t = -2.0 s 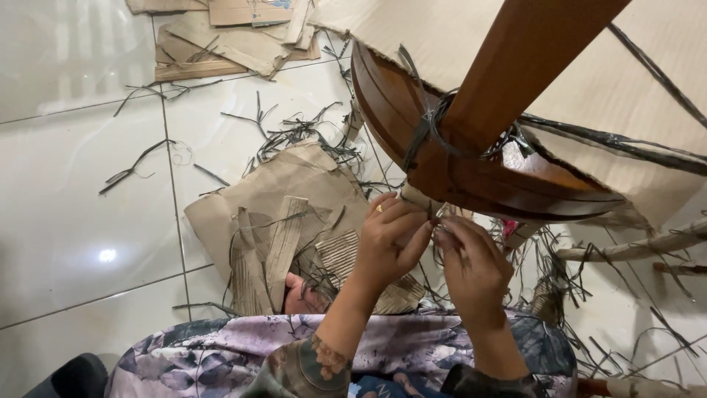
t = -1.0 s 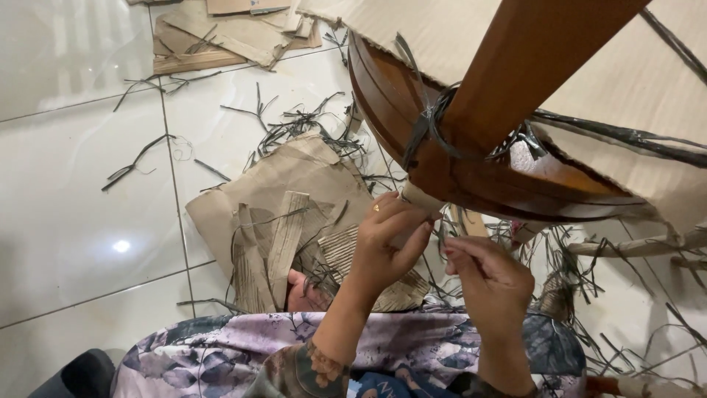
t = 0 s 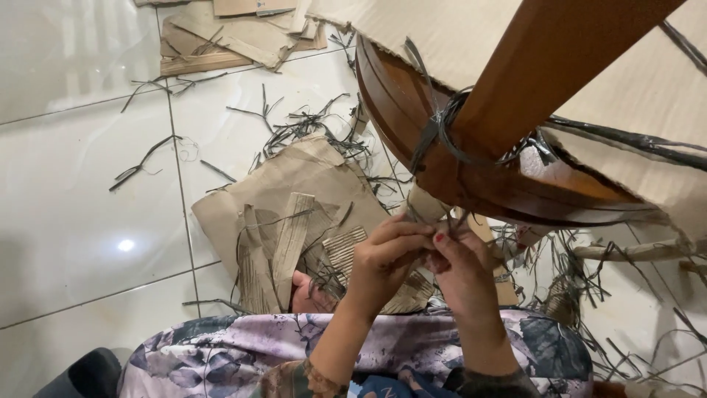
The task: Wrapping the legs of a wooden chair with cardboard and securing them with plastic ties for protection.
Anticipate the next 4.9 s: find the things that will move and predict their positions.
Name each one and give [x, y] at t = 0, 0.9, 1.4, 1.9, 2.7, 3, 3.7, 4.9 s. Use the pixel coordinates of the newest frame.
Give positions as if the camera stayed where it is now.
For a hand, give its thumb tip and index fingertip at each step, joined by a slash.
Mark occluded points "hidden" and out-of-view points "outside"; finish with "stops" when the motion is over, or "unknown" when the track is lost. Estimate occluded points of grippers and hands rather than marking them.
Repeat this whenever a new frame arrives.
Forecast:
short dark plastic tie: [435, 224] [433, 218] [413, 213] [415, 211] [444, 215] [438, 218] [432, 212] [418, 208]
left hand: [429, 244]/[435, 243] [396, 201]/[396, 201] [325, 198]/[324, 195] [420, 220]/[406, 213] [433, 218]/[429, 213] [434, 218]/[435, 219] [436, 229]/[423, 195] [422, 225]/[389, 198]
right hand: [438, 238]/[435, 237] [488, 244]/[464, 252] [449, 223]/[433, 227] [442, 215]/[429, 221] [448, 243]/[442, 242] [438, 237]/[430, 231] [437, 214]/[436, 214] [431, 221]/[427, 222]

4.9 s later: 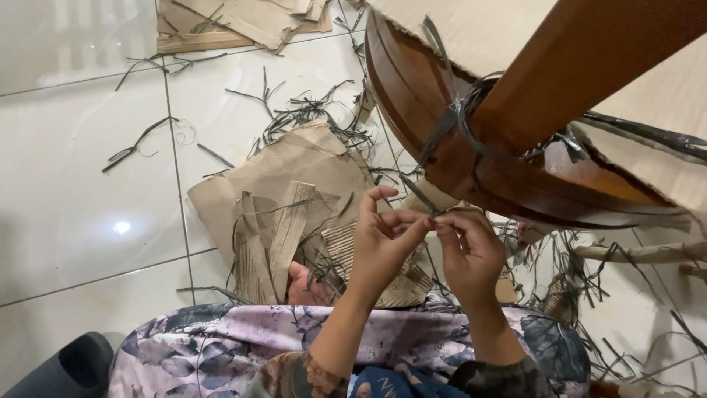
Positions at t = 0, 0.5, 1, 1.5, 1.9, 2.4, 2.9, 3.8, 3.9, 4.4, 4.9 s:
dark plastic tie strip: hidden hidden hidden hidden [353, 284] [431, 281] [468, 270] [332, 281] [327, 278] [315, 286] [361, 279]
left hand: [430, 224]/[395, 194] [421, 221]/[396, 226] [348, 240]/[350, 231] [340, 320]/[340, 305] [339, 287]/[337, 287] [357, 282]/[360, 282] [335, 277]/[339, 277] [248, 254]/[267, 241] [245, 252]/[266, 240] [259, 254]/[269, 243] [353, 298]/[361, 285]
right hand: [440, 221]/[435, 221] [464, 214]/[464, 221] [451, 248]/[453, 227] [363, 294]/[351, 275] [371, 285]/[371, 293] [484, 269]/[488, 286] [498, 277]/[491, 274] [341, 307]/[335, 287] [330, 304]/[324, 286] [321, 293]/[319, 280] [356, 276]/[350, 269]

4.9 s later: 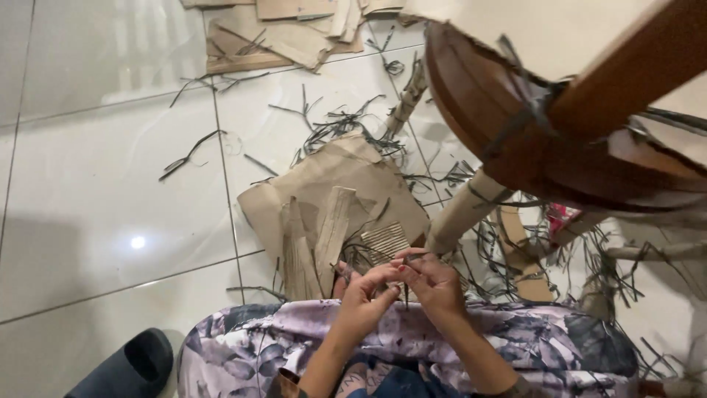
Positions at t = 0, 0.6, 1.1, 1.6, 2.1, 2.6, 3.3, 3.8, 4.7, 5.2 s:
dark plastic tie strip: [405, 276] [522, 234] [472, 217] [479, 221] [477, 228] [479, 248] [476, 250] [475, 262] [484, 253] [488, 252]
left hand: [398, 293]/[405, 282] [425, 276]/[425, 259] [428, 201]/[452, 209] [413, 217]/[417, 214] [429, 252]/[416, 235] [468, 248]/[478, 248] [480, 249]/[482, 244] [483, 275]/[492, 272] [476, 253]/[485, 244] [478, 251]/[487, 248]
right hand: [400, 273]/[394, 266] [537, 249]/[534, 242] [480, 220]/[480, 223] [483, 229]/[480, 226] [486, 229]/[484, 225] [479, 255]/[478, 254] [486, 253]/[492, 240] [460, 266]/[459, 253] [487, 276]/[481, 257] [488, 269]/[531, 230]

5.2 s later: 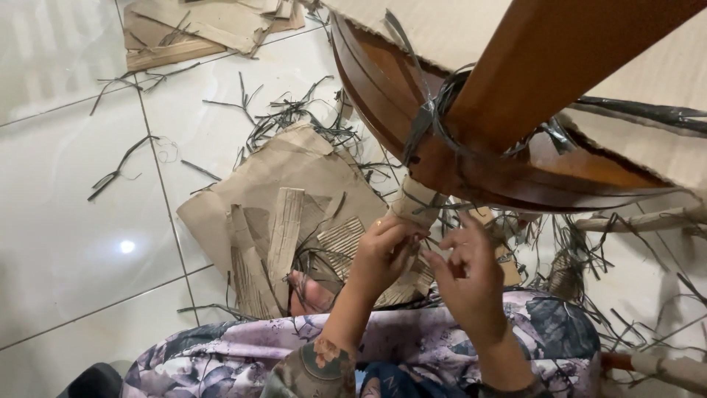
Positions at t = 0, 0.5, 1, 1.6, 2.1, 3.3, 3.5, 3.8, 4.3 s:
dark plastic tie strip: [424, 240] [420, 233] [407, 221] [415, 232] [416, 232] [421, 217] [423, 221] stops
left hand: [415, 240]/[422, 236] [416, 227]/[416, 225] [390, 227]/[387, 225] [399, 245]/[403, 238] [403, 229]/[402, 232] [417, 225]/[415, 217] [423, 228]/[425, 225] [415, 223]/[417, 222] [414, 225]/[422, 222]
right hand: [428, 256]/[464, 212] [422, 235]/[419, 236] [422, 236]/[419, 233] [432, 235]/[433, 232] [437, 232]/[439, 240] [428, 211]/[425, 216] [423, 212]/[423, 215] [432, 216]/[429, 221] [416, 241]/[415, 247]

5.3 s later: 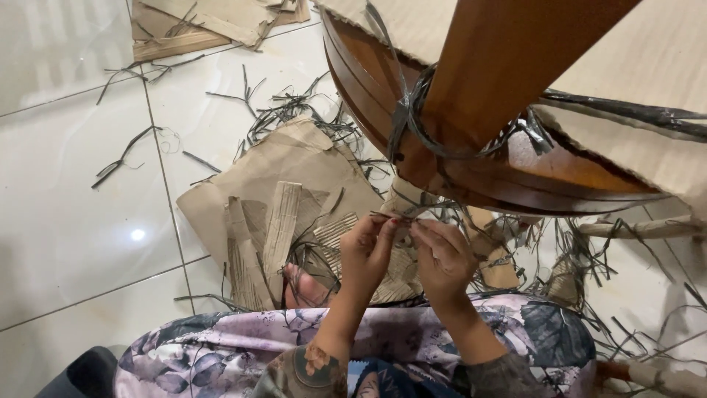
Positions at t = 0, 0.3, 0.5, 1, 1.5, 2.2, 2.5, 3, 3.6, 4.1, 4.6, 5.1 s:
forked dark plastic tie: hidden hidden hidden hidden hidden [212, 295] [212, 295] [212, 295] [212, 295] [227, 273] [304, 256] [376, 259]
left hand: [395, 220]/[396, 224] [384, 238]/[391, 214] [389, 246]/[393, 213] [408, 225]/[387, 192] [388, 219]/[384, 210] [343, 296]/[342, 291] [337, 288]/[337, 287] [347, 295]/[343, 285] [314, 305]/[311, 301] [321, 283]/[318, 284] [337, 283]/[335, 287] [335, 286]/[334, 292]
right hand: [418, 227]/[411, 224] [406, 234]/[404, 229] [411, 223]/[410, 222] [415, 223]/[412, 224] [431, 214]/[430, 221] [387, 301]/[382, 282] [349, 298]/[347, 289] [282, 270]/[280, 259] [241, 265]/[241, 263] [219, 262]/[222, 268] [330, 238]/[328, 238] [405, 269]/[406, 264]

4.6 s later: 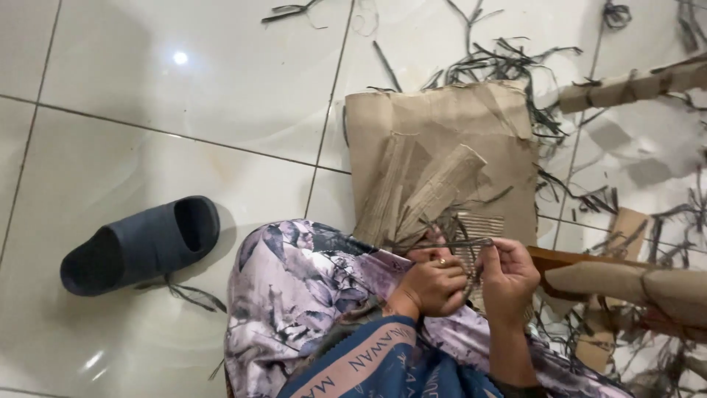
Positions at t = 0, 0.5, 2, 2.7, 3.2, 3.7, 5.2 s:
forked dark plastic tie: [451, 243] [524, 293] hidden hidden hidden hidden hidden
corrugated cardboard piece: [483, 260] [483, 260] [504, 283] [501, 285] [483, 279] [484, 265] [494, 282]
left hand: [464, 287]/[459, 289] [471, 294]/[463, 298] [558, 313]/[550, 285] [516, 301]/[524, 292] [544, 279]/[533, 249] [495, 295]/[511, 268] [543, 260]/[544, 250]
right hand: [490, 245]/[487, 243] [548, 322]/[552, 317] [549, 321]/[540, 314] [544, 289]/[546, 279] [540, 262]/[545, 258] [521, 273]/[538, 259] [541, 278]/[546, 261]

